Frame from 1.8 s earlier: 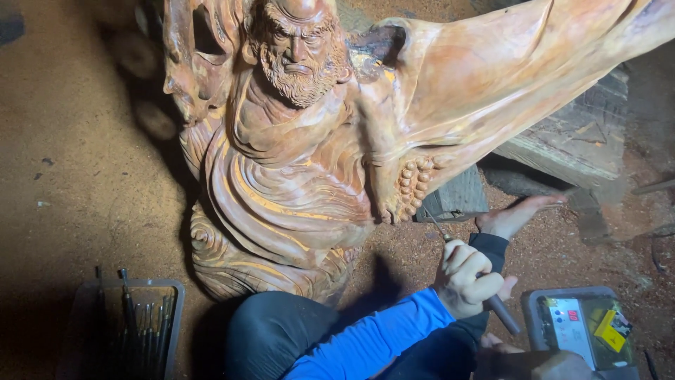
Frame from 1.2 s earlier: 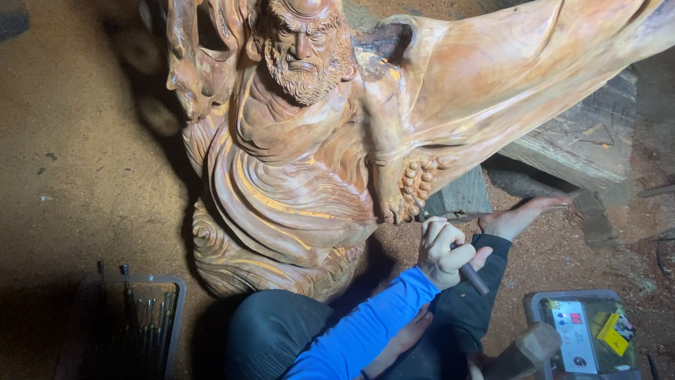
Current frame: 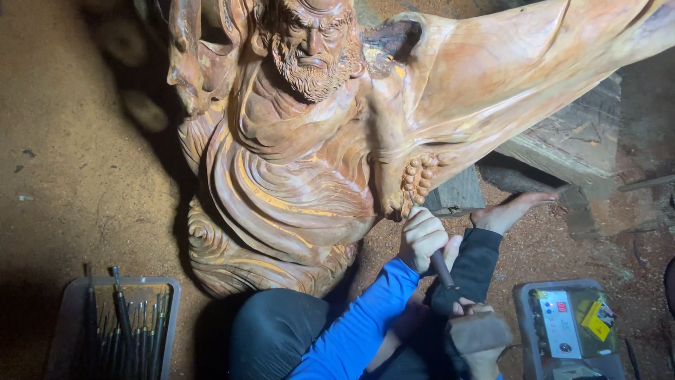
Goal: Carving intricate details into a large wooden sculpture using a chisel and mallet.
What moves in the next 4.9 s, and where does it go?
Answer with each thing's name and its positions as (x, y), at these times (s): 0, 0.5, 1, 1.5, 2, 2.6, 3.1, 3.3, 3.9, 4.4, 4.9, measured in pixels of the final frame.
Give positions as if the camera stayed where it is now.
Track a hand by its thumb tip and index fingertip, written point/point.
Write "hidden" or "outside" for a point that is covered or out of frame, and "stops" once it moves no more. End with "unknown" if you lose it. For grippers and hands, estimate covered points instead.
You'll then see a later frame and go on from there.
dark-handled carving chisel: (430, 243) (428, 250) (392, 225) (381, 219) (387, 224) (389, 226) (387, 218) (387, 221) (392, 227) (402, 219) (388, 220)
wooden mallet: (477, 331) (440, 307) (414, 316) (402, 336) (389, 332) (381, 302) (371, 322) (372, 330) (369, 333) (397, 293) (391, 312)
left hand: (456, 233)/(440, 245) (458, 244)/(441, 254) (411, 206)/(415, 195) (401, 211)/(405, 201) (404, 214)/(411, 203) (405, 218)/(411, 205) (412, 205)/(418, 194) (409, 213)/(416, 204) (411, 216)/(416, 206) (415, 216)/(420, 203) (409, 210)/(413, 197)
right hand: (457, 317)/(462, 308) (440, 317)/(450, 313) (412, 330)/(423, 325) (385, 355)/(404, 331) (375, 357)/(392, 333) (387, 344)/(400, 325) (370, 374)/(385, 346) (372, 378)/(386, 342) outside/(384, 353) (394, 350)/(412, 324) (389, 370)/(403, 342)

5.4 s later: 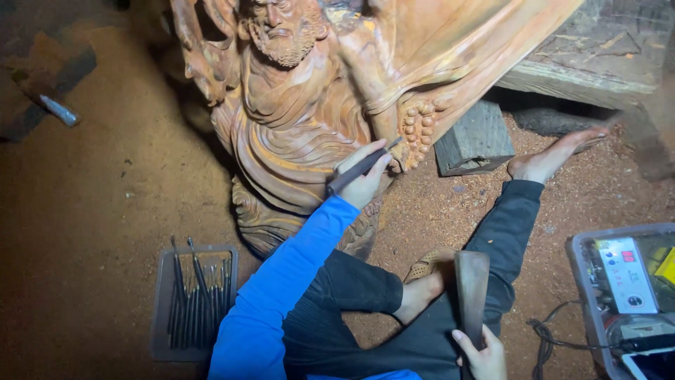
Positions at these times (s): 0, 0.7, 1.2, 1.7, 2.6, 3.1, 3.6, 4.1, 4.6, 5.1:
dark-handled carving chisel: (365, 166) (376, 175) (391, 175) (388, 176) outside (452, 347) (455, 165) (497, 214) (449, 199) (386, 167)
wooden mallet: (471, 306) (474, 301) (411, 288) (393, 251) (635, 310) (551, 281) (577, 224) (571, 260) (520, 262) (461, 256)
left hand: (386, 159)/(381, 143) (399, 160)/(397, 148) (407, 160)/(405, 146) (401, 164)/(400, 152) outside (452, 358)/(468, 344) (471, 164)/(466, 158) (499, 221)/(509, 209) (437, 196)/(461, 193) (406, 160)/(411, 147)
right hand: (457, 336)/(462, 328) (458, 336)/(466, 324) (416, 314)/(430, 292) (399, 290)/(410, 264) (570, 214)/(585, 211) (529, 300)/(537, 288) (565, 253)/(571, 243) (545, 282)/(554, 278) (497, 285)/(498, 277) (487, 286)/(488, 261)

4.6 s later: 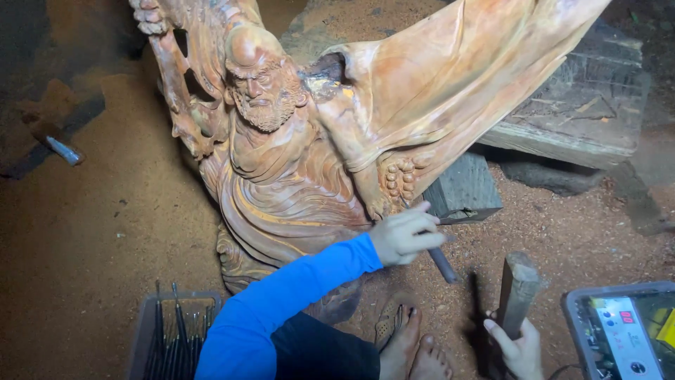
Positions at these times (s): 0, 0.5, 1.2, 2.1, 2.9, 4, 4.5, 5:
dark-handled carving chisel: (430, 243) (369, 210) (395, 229) (412, 221) (413, 226) (437, 234) stops
wooden mallet: (514, 304) (448, 298) (424, 307) (446, 288) (489, 273) (538, 269) (549, 265) (507, 301)
left hand: (419, 239)/(441, 238) (388, 204)/(392, 193) (403, 217)/(408, 206) (413, 212)/(416, 204) (449, 221)/(434, 228) (467, 257)/(461, 252) (473, 243)/(465, 239) (454, 255)/(452, 243)
right hand: (490, 328)/(492, 319) (474, 330)/(475, 304) (445, 318)/(447, 282) (465, 307)/(473, 273) (487, 296)/(498, 263) (509, 294)/(535, 270) (511, 281)/(519, 283) (483, 279)/(489, 280)

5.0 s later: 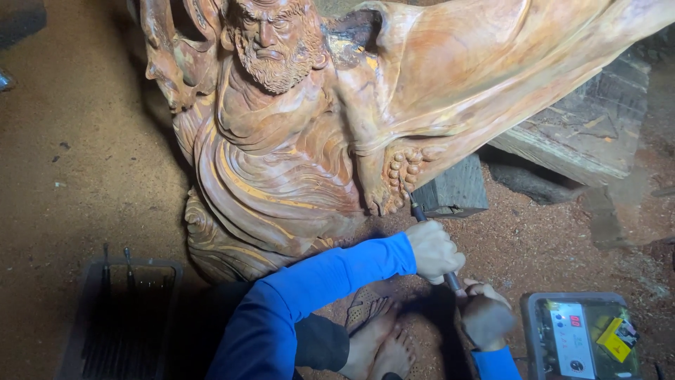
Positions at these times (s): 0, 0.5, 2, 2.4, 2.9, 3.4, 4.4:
dark-handled carving chisel: (433, 246) (438, 247) (452, 223) (455, 219) (456, 214) (450, 267) (455, 276)
wooden mallet: (482, 317) (482, 313) (504, 272) (504, 266) (507, 263) (526, 277) (517, 274)
left hand: (445, 270)/(445, 258) (449, 267)/(448, 254) (485, 240)/(484, 234) (489, 233)/(485, 227) (482, 231)/(482, 224) (485, 304)/(478, 297) (486, 307)/(487, 297)
right hand: (462, 292)/(468, 295) (469, 284)/(473, 291) (465, 278)/(472, 281) (462, 278)/(462, 279) (463, 277)/(467, 278) (471, 284)/(486, 287) (481, 293)/(479, 297)

